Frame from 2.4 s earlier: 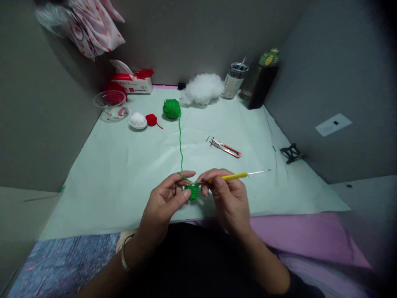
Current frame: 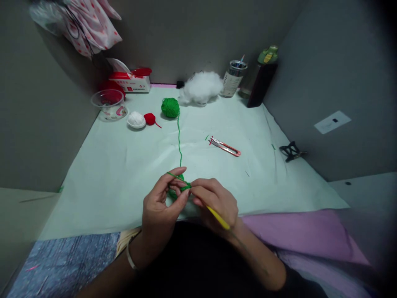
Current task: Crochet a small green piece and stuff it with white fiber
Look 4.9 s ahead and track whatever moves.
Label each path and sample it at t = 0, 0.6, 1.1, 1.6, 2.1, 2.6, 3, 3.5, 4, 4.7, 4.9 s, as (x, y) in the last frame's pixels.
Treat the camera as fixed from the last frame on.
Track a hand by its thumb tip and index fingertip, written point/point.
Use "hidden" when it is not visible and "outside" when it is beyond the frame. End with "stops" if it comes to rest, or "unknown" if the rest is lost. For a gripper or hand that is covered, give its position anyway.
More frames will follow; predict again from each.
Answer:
yellow-handled crochet hook: (216, 215) (229, 186) (225, 178) (230, 174) (206, 223) (227, 189) (231, 178) (227, 172) (204, 220) (231, 182) (228, 171)
small green crochet piece: (184, 189) (192, 191) (192, 191) (189, 191) (190, 191) (191, 191) (186, 186) (189, 189) (184, 187) (188, 194) (190, 199)
left hand: (190, 187)/(183, 168) (194, 186)/(190, 166) (191, 184)/(193, 170) (189, 186)/(188, 171) (191, 189)/(187, 167) (193, 186)/(188, 165) (188, 179)/(186, 164) (190, 183)/(189, 168) (188, 185)/(183, 164) (193, 188)/(191, 164) (194, 194)/(200, 172)
right hand: (194, 199)/(183, 192) (202, 184)/(192, 182) (206, 177)/(196, 179) (213, 176)/(202, 181) (192, 198)/(181, 192) (199, 185)/(190, 182) (211, 176)/(202, 178) (213, 172)/(201, 179) (193, 197)/(181, 191) (212, 182)/(201, 184) (218, 170)/(210, 181)

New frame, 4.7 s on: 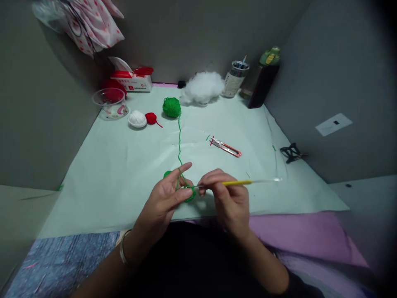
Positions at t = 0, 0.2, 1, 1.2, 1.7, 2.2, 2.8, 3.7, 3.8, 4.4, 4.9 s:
yellow-handled crochet hook: (233, 183) (231, 172) (218, 192) (236, 189) (236, 175) (223, 172) (232, 174) (228, 171) (227, 170) (228, 171) (230, 212)
small green crochet piece: (190, 194) (192, 199) (191, 189) (186, 187) (188, 191) (195, 190) (191, 191) (193, 189) (193, 189) (192, 193) (187, 187)
left hand: (195, 188)/(192, 164) (196, 194)/(201, 172) (194, 180)/(187, 160) (191, 178)/(191, 165) (191, 183)/(194, 166) (195, 186)/(196, 170) (193, 186)/(194, 173) (196, 188)/(193, 171) (195, 186)/(194, 172) (193, 190)/(195, 176) (190, 187)/(190, 172)
right hand: (214, 182)/(203, 184) (221, 171)/(213, 181) (201, 184)/(192, 182) (209, 183)/(200, 179) (222, 173)/(213, 175) (213, 169)/(206, 175) (218, 174)/(207, 181) (217, 169)/(209, 178) (217, 168)/(209, 177) (217, 173)/(207, 181) (207, 201)/(194, 197)

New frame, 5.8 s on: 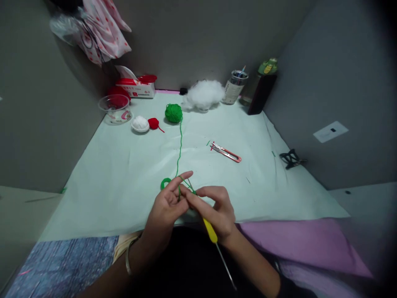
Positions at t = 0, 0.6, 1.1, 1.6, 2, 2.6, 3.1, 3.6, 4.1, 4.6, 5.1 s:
yellow-handled crochet hook: (209, 228) (215, 211) (225, 188) (224, 178) (225, 186) (232, 181) (230, 232) (234, 218) (239, 193) (209, 227) (228, 182)
small green crochet piece: (191, 195) (186, 191) (192, 196) (185, 203) (198, 199) (192, 197) (188, 194) (189, 193) (187, 197) (192, 197) (197, 197)
left hand: (195, 194)/(192, 171) (193, 188)/(189, 167) (194, 189)/(193, 169) (189, 196)/(200, 179) (200, 196)/(199, 177) (192, 194)/(195, 179) (191, 194)/(186, 170) (193, 193)/(187, 173) (189, 189)/(190, 171) (195, 191)/(196, 173) (195, 191)/(200, 179)
right hand: (192, 204)/(184, 196) (197, 196)/(188, 190) (205, 185)/(198, 186) (217, 176)/(209, 183) (208, 185)/(199, 187) (219, 181)/(208, 186) (201, 215)/(193, 203) (207, 207)/(198, 198) (219, 190)/(210, 190) (195, 205)/(189, 195) (213, 182)/(205, 183)

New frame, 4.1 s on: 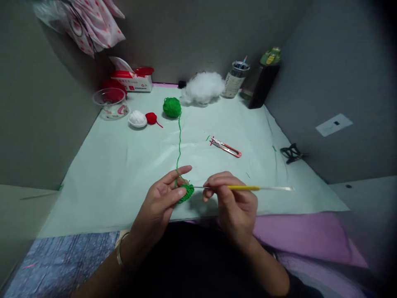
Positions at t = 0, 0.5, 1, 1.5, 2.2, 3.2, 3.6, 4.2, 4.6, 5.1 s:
yellow-handled crochet hook: (239, 188) (208, 223) (228, 176) (234, 177) (234, 183) (227, 174) (209, 223) (215, 208) (224, 183) (231, 175)
small green crochet piece: (186, 193) (191, 192) (196, 192) (190, 192) (191, 192) (190, 191) (187, 189) (189, 188) (192, 193) (190, 193)
left hand: (188, 185)/(189, 166) (194, 186)/(195, 169) (194, 187)/(199, 175) (191, 186)/(193, 171) (194, 186)/(193, 167) (191, 186)/(192, 169) (191, 187)/(186, 167) (194, 187)/(191, 166) (193, 186)/(193, 169) (191, 187)/(193, 174)
right hand: (219, 185)/(209, 185) (194, 201)/(188, 190) (212, 177)/(204, 178) (219, 177)/(207, 182) (215, 182)/(203, 184) (215, 173)/(206, 180) (195, 201)/(184, 194) (197, 194)/(189, 186) (209, 181)/(201, 183) (217, 177)/(207, 181)

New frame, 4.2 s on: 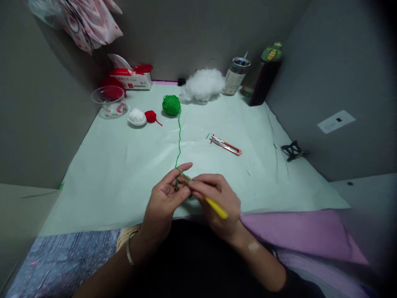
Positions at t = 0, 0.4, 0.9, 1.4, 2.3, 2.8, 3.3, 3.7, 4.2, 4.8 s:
yellow-handled crochet hook: (215, 206) (224, 181) (230, 173) (205, 221) (232, 177) (239, 190) (225, 201) (229, 177) (227, 210) (219, 202)
left hand: (193, 186)/(191, 165) (192, 185)/(193, 168) (190, 185)/(193, 173) (194, 187)/(187, 165) (189, 185)/(187, 167) (190, 183)/(192, 167) (190, 181)/(195, 169) (192, 184)/(195, 172) (191, 188)/(186, 166) (195, 185)/(190, 165)
right hand: (196, 192)/(188, 184) (208, 180)/(200, 181) (216, 175)/(206, 180) (193, 198)/(182, 194) (216, 177)/(204, 180) (215, 185)/(204, 180) (204, 192)/(196, 184) (212, 175)/(203, 177) (201, 199)/(191, 190) (198, 191)/(190, 181)

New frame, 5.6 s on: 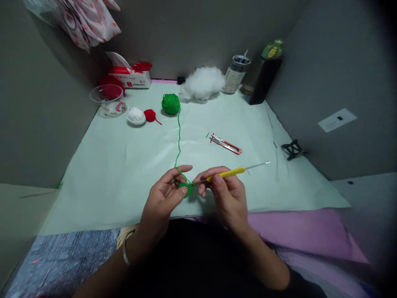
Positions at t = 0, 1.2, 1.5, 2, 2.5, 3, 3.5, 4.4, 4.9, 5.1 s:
yellow-handled crochet hook: (226, 174) (228, 177) (225, 171) (227, 200) (230, 180) (234, 185) (226, 170) (231, 182) (226, 182) (211, 210)
right hand: (213, 173)/(202, 178) (212, 176)/(202, 177) (212, 170)/(203, 173) (203, 194)/(191, 187) (212, 179)/(202, 180) (212, 181)/(203, 176) (213, 170)/(203, 176) (211, 180)/(200, 180) (206, 180)/(195, 180) (195, 193)/(184, 185)

